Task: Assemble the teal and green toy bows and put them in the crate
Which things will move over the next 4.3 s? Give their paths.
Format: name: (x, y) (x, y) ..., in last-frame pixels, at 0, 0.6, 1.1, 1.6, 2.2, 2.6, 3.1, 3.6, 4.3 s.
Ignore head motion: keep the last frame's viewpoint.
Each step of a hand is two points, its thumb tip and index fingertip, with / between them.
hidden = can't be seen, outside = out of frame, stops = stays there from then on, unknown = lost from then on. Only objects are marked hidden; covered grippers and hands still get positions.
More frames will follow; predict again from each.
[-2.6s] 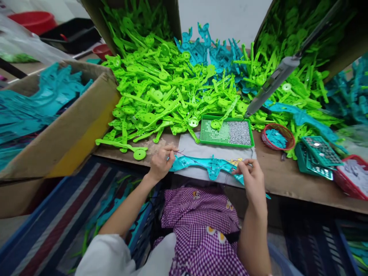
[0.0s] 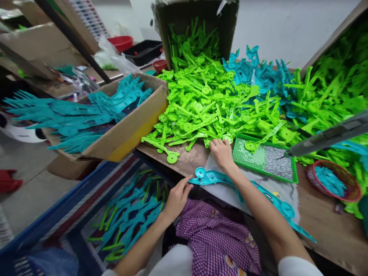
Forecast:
teal toy bow body: (239, 186) (245, 186) (246, 186) (252, 189) (256, 190) (257, 191) (261, 193) (253, 190) (260, 190)
green plastic bow arm with round end: hidden (216, 142) (211, 156) (207, 168) (208, 173) (208, 172) (210, 172) (205, 165) (212, 171)
left hand: (190, 186)/(193, 177) (197, 177)/(198, 171) (197, 176)/(198, 171) (201, 183)/(201, 179) (201, 187)/(203, 182) (202, 190)/(203, 181) (202, 190)/(204, 175) (227, 182)/(227, 183) (212, 166)/(212, 170)
right hand: (211, 146)/(209, 146) (227, 144)/(228, 146) unknown

